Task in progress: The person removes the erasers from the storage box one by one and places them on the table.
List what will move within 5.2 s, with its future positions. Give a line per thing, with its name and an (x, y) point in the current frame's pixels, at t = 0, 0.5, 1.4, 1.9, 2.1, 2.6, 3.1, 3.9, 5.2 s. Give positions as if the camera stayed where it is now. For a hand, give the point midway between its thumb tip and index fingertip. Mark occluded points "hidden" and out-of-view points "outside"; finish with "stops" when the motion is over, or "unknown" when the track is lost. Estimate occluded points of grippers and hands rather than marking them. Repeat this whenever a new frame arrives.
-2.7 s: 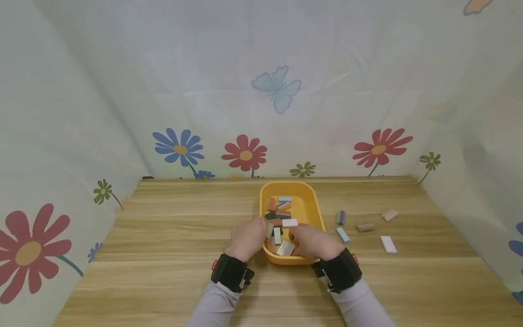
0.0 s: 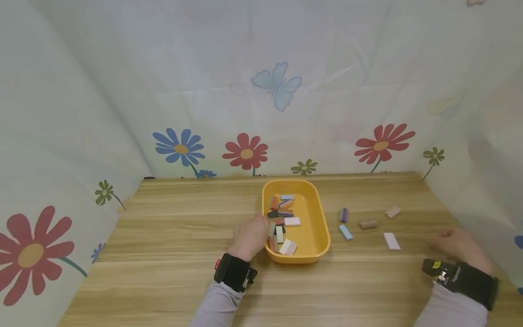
white eraser with gray side: (292, 248) (292, 248) (292, 248) (292, 248) (292, 248) (291, 247) (291, 247) (291, 235) (362, 206)
right hand: (431, 236) (422, 241) (400, 195) (326, 206) (304, 220) (288, 242) (293, 243) (297, 243) (356, 203)

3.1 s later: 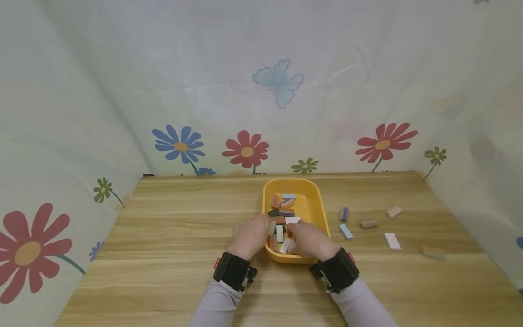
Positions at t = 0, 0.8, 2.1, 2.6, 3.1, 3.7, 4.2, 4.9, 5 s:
white eraser with gray side: (291, 246) (292, 234) (363, 205) (364, 208) hidden hidden (365, 216) stops
right hand: (293, 242) (297, 243) (357, 203) (364, 206) (361, 213) (349, 193) (295, 236) (288, 245) (287, 246)

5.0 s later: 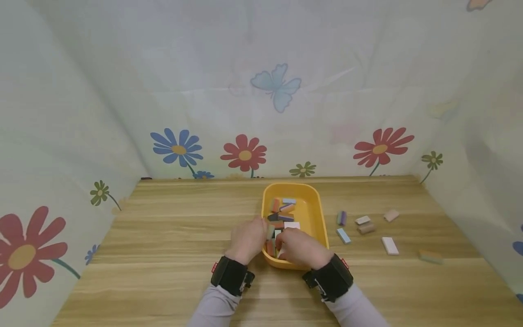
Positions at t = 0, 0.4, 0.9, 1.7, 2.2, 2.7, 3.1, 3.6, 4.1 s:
small white eraser: (280, 252) (282, 251) (292, 239) (310, 218) (362, 222) (361, 240) (360, 242) (359, 245) (358, 248)
right hand: (284, 249) (286, 250) (287, 249) (308, 218) (355, 223) (360, 242) (356, 245) (355, 245) (356, 231)

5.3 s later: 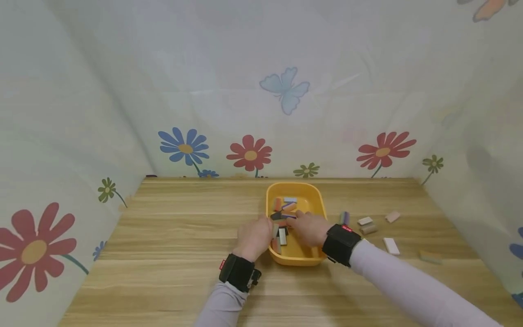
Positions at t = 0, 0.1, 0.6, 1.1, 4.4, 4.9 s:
right hand: (295, 227) (293, 227) (289, 227) (305, 236) unknown

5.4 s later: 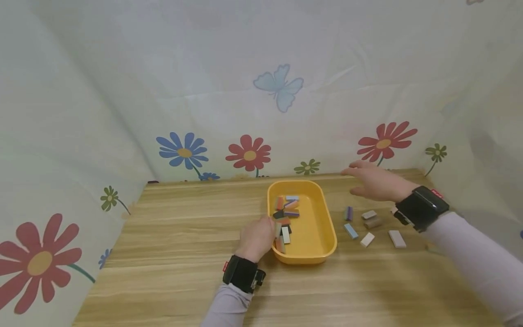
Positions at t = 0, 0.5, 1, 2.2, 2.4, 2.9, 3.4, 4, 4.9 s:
right hand: (347, 184) (326, 194) (312, 205) (294, 214) (295, 216) (300, 220) (302, 218) (303, 207) (362, 190)

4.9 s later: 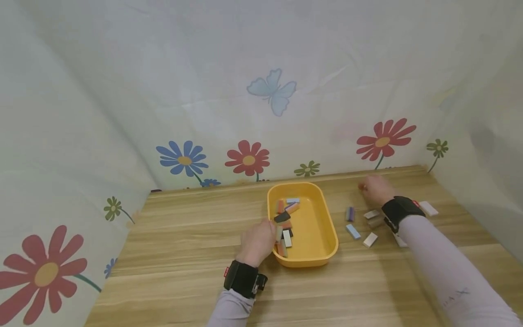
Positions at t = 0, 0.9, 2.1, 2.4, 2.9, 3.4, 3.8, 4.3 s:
right hand: (363, 189) (361, 192) (327, 192) (301, 217) (279, 237) (280, 233) (283, 229) (326, 226)

